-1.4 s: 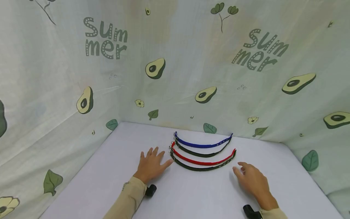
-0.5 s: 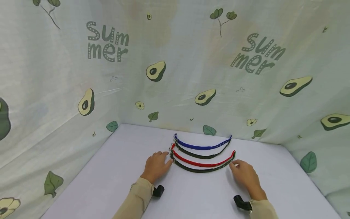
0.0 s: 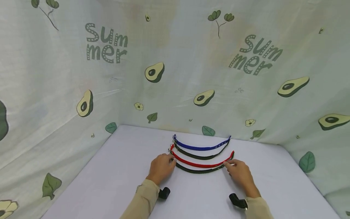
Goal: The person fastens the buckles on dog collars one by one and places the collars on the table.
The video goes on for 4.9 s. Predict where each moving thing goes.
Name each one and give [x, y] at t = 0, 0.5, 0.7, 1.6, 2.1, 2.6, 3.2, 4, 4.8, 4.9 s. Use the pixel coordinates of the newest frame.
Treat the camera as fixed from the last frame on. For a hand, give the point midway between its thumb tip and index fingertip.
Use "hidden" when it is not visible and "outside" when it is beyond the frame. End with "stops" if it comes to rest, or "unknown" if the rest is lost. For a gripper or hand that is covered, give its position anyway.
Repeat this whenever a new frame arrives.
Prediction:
dark green dog collar: [199, 172] [199, 172] [201, 172] [203, 176] [204, 174] [206, 177] [207, 180] [205, 185] [198, 189] [197, 189]
left hand: [175, 162] [179, 165] [179, 167] [179, 169] [181, 165] [185, 162] [187, 157] [184, 155] [178, 154] [180, 154]
right hand: [229, 166] [228, 168] [228, 169] [228, 170] [230, 168] [229, 167] [233, 161] [227, 159] [215, 162] [215, 162]

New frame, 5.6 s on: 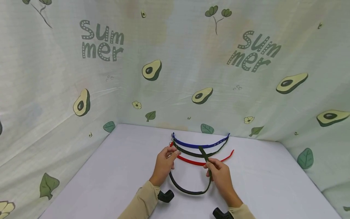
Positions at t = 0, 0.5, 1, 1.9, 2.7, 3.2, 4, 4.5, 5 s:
left hand: [179, 152] [181, 153] [187, 156] [193, 159] [197, 161] [193, 155] [199, 160] [205, 168] [204, 167]
right hand: [209, 164] [205, 164] [202, 166] [201, 165] [197, 163] [198, 166] [202, 166] [207, 160] [211, 154]

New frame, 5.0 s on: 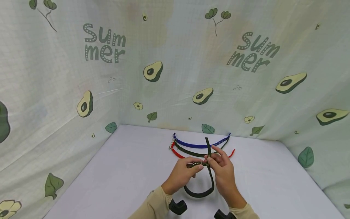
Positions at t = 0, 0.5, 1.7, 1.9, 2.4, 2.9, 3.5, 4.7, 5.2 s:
dark green dog collar: [198, 195] [198, 194] [191, 189] [191, 188] [192, 190] [193, 192] [197, 189] stops
left hand: [205, 166] [203, 162] [199, 160] [199, 160] [200, 159] [199, 158] [198, 157] [194, 154] [203, 163]
right hand: [212, 153] [212, 153] [207, 164] [207, 164] [206, 163] [205, 162] [202, 164] [206, 163] [206, 161]

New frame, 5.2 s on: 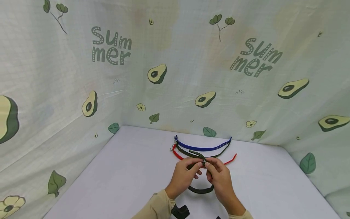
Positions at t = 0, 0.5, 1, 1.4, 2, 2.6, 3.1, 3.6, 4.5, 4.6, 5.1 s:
dark green dog collar: [201, 191] [201, 193] [201, 195] [199, 193] [196, 191] [195, 192] [195, 194] [195, 192] [194, 194] [194, 193] [190, 188]

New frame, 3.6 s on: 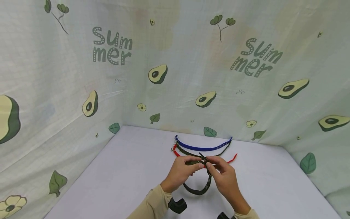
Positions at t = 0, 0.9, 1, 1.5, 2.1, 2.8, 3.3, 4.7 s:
dark green dog collar: [196, 192] [195, 193] [195, 192] [191, 188] [191, 187] [190, 187] [191, 190] [196, 194]
left hand: [205, 165] [204, 163] [204, 163] [202, 163] [202, 164] [203, 164] [201, 163] [197, 165]

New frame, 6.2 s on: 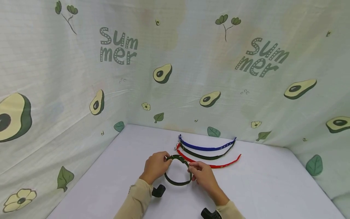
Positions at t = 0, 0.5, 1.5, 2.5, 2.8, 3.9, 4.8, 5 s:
dark green dog collar: [178, 184] [169, 180] [168, 184] [165, 178] stops
left hand: [171, 162] [163, 161] [156, 165] [172, 161] [178, 164] [190, 163] stops
right hand: [189, 169] [181, 172] [177, 172] [206, 170] [216, 168] [232, 165] [230, 170] [230, 170]

